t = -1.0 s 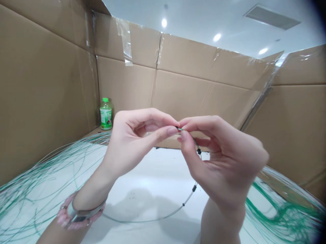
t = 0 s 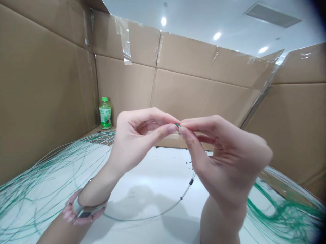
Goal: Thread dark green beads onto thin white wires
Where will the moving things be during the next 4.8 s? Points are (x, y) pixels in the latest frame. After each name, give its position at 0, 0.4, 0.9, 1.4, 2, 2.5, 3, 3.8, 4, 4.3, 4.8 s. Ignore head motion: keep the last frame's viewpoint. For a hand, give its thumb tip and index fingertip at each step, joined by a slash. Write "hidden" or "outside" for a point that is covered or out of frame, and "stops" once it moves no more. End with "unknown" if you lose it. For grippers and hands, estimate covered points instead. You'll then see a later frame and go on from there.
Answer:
green and white wire pair with beads: (191, 182) (192, 181) (189, 178) (188, 180) (187, 184) (187, 184) (188, 185) (182, 176) (184, 179) (185, 185) (186, 187)
dark green bead: (177, 125) (179, 123) (176, 121) (176, 120) (175, 120) (175, 119) (175, 120) (172, 116) (171, 116) (172, 118) (173, 119)
left hand: (178, 130)/(183, 126) (179, 125)/(183, 121) (178, 122)/(183, 121) (177, 121)/(184, 120) (173, 120)/(187, 120) (176, 121)/(183, 119) (177, 123)/(181, 123) (176, 117)/(178, 118) (173, 117)/(175, 119) (172, 123)/(176, 121) (173, 123)/(177, 122)
right hand: (183, 134)/(181, 131) (183, 132)/(184, 130) (180, 130)/(179, 132) (177, 127)/(178, 127) (179, 123)/(178, 129) (173, 128)/(177, 125) (175, 130)/(179, 128) (175, 122)/(172, 123) (179, 121)/(179, 119) (180, 126)/(176, 127) (180, 126)/(175, 129)

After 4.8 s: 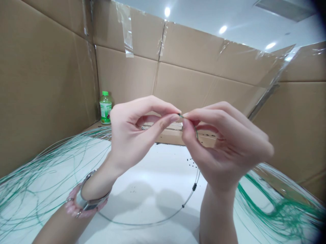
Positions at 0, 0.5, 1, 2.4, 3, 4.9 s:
green and white wire pair with beads: (194, 187) (194, 185) (196, 188) (194, 185) (189, 176) (230, 175)
dark green bead: (180, 115) (179, 116) (180, 117) (175, 115) (180, 123) hidden
left hand: (179, 119)/(185, 117) (177, 122)/(190, 116) (177, 122)/(188, 117) (172, 116)/(172, 123) (171, 115)/(171, 122) (198, 142)/(193, 143)
right hand: (187, 122)/(182, 125) (190, 122)/(181, 128) (190, 122)/(183, 127) (178, 120)/(175, 120) (181, 128)/(184, 133) (229, 112)/(234, 118)

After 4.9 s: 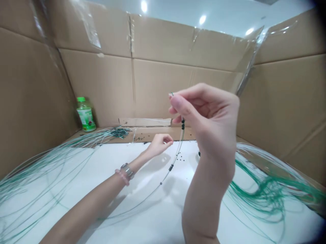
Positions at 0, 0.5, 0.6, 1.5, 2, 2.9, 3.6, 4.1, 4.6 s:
green and white wire pair with beads: (171, 167) (132, 189) (124, 193) hidden hidden (110, 189) (114, 184) (118, 186) (121, 184)
dark green bead: hidden (111, 121) (105, 120) (99, 117) (104, 116) (115, 119) (112, 113) (113, 114) (117, 117)
left hand: (175, 135)/(173, 137) (115, 122)/(113, 113) (111, 122)/(106, 114) (105, 118)/(102, 115) (108, 118)/(108, 115) (116, 121)/(119, 117) (114, 116)/(114, 115) (115, 115)/(115, 116) (116, 119)/(119, 121)
right hand: (170, 99)/(171, 105) (131, 123)/(119, 118) (126, 125)/(115, 117) (117, 126)/(100, 122) (120, 128)/(96, 123) (113, 127)/(101, 126) (121, 117)/(100, 116) (127, 121)/(109, 126) (126, 121)/(110, 115)

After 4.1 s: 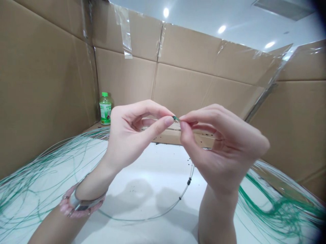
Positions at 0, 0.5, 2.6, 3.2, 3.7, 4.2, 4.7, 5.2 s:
green and white wire pair with beads: (189, 181) (189, 180) (244, 180) (224, 174) (205, 178) (203, 184) (200, 181) (192, 175)
dark green bead: hidden hidden hidden (188, 124) (184, 119) (184, 123) (178, 125) (176, 113)
right hand: (185, 126)/(180, 129) (182, 125)/(180, 120) (243, 116)/(244, 123) (218, 117)/(217, 122) (189, 130)/(192, 128) (190, 131)/(185, 130) (184, 132)/(176, 131) (178, 120)/(178, 119)

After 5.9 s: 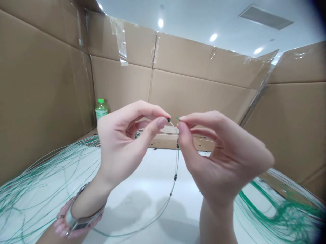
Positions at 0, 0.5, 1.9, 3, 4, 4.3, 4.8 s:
green and white wire pair with beads: (175, 177) (182, 190) (184, 182) (217, 189) (229, 184) (220, 198) (187, 194)
dark green bead: (169, 120) (172, 122) (172, 135) hidden hidden hidden hidden
dark green bead: hidden hidden hidden hidden hidden (179, 125) (170, 123)
left hand: (167, 119)/(171, 119) (169, 120)/(173, 122) (159, 117)/(165, 117) (188, 139)/(188, 142) (202, 145)/(198, 141) (178, 124)/(172, 112) (168, 123)/(159, 109)
right hand: (183, 127)/(177, 128) (187, 128)/(179, 136) (172, 143)/(175, 152) (203, 125)/(202, 133) (220, 121)/(216, 128) (209, 126)/(208, 125) (177, 133)/(176, 130)

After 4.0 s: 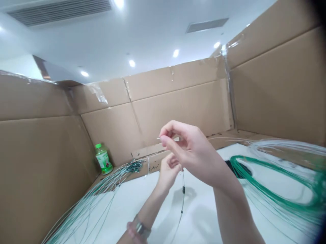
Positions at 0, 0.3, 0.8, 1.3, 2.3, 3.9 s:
green and white wire pair with beads: (183, 190) (157, 210) (130, 217) (130, 219) (127, 218) (131, 216)
dark green bead: hidden (127, 157) (118, 158) (118, 160) (117, 158) (123, 160)
left hand: (182, 154)/(180, 150) (126, 156)/(119, 149) (119, 158)/(106, 152) (121, 159)/(104, 154) (121, 157)/(104, 156) (130, 160)/(107, 162)
right hand: (163, 137)/(164, 143) (146, 149)/(142, 149) (127, 163)/(117, 165) (129, 163)/(114, 168) (126, 159)/(115, 164) (130, 161)/(122, 157)

